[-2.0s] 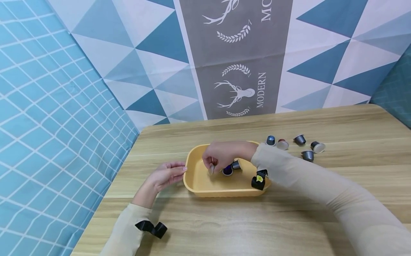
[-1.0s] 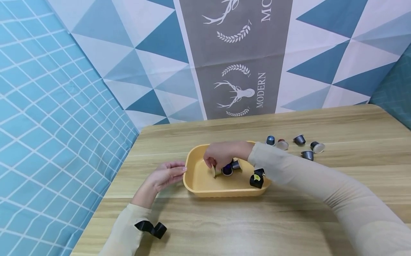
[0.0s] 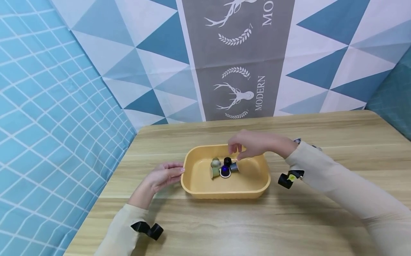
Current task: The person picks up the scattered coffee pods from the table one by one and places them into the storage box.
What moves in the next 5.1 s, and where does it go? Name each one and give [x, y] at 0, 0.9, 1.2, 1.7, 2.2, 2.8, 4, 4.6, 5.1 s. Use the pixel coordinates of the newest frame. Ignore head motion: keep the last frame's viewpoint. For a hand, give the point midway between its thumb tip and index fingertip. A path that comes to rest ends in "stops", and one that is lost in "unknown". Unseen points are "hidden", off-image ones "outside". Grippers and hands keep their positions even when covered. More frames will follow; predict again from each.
dark gray metallic coffee pod: [305, 159] [305, 159] [305, 159] [305, 159] [305, 159] [302, 159] [298, 156] [291, 149] [285, 145]
right hand: [232, 157] [259, 152] [270, 153] [288, 154] [297, 158] [303, 161] [295, 159] [288, 151] [281, 148]

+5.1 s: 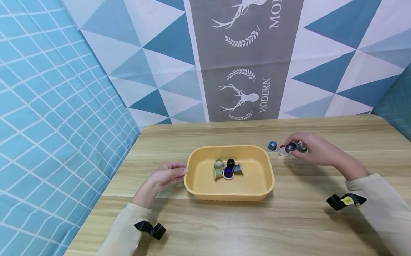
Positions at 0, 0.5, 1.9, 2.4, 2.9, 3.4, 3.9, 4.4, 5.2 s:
dark gray metallic coffee pod: [291, 147] [286, 146] [263, 144] [252, 146] [244, 148] [238, 152] [233, 156] [227, 161] [222, 165]
right hand: [286, 150] [282, 149] [258, 148] [247, 149] [239, 152] [233, 155] [228, 159] [223, 165] [222, 164]

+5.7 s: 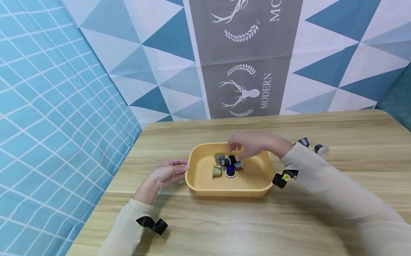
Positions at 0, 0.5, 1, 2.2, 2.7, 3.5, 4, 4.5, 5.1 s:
right hand: [231, 157] [246, 153] [261, 149] [291, 145] [297, 145] [306, 146] [308, 146] [312, 147] [315, 149]

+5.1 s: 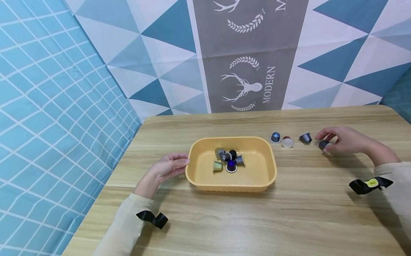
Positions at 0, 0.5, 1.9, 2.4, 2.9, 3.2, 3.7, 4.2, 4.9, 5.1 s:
black coffee pod with silver lid: [324, 146] [324, 146] [313, 147] [311, 147] [307, 146] [301, 143] [291, 142] [275, 141] [254, 145] [250, 146]
right hand: [318, 145] [319, 146] [308, 150] [306, 150] [303, 150] [297, 147] [286, 147] [272, 146] [252, 148] [248, 149]

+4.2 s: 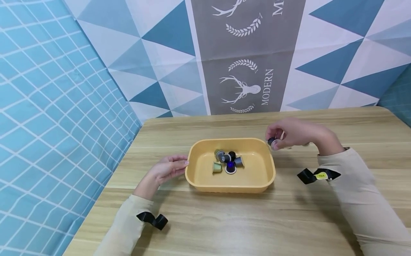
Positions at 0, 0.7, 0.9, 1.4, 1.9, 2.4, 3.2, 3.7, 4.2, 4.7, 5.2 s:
black coffee pod with silver lid: [273, 142] [253, 145] [249, 147] [238, 151] [233, 156] [234, 159] stops
right hand: [270, 146] [251, 149] [247, 150] [235, 153] [230, 158] [229, 159] [245, 148] [262, 141] [279, 138] [293, 137] [299, 139]

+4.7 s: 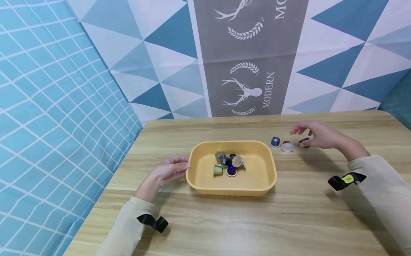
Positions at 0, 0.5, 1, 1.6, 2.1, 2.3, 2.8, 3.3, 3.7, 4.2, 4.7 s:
dark blue-gray metallic coffee pod: [304, 142] [304, 142] [307, 144] [306, 143] [304, 142] [302, 141] [301, 140] [300, 140] [297, 140] [285, 133] [274, 127]
right hand: [294, 140] [300, 142] [303, 144] [303, 145] [301, 144] [299, 143] [296, 142] [295, 142] [291, 142] [280, 136] [268, 129]

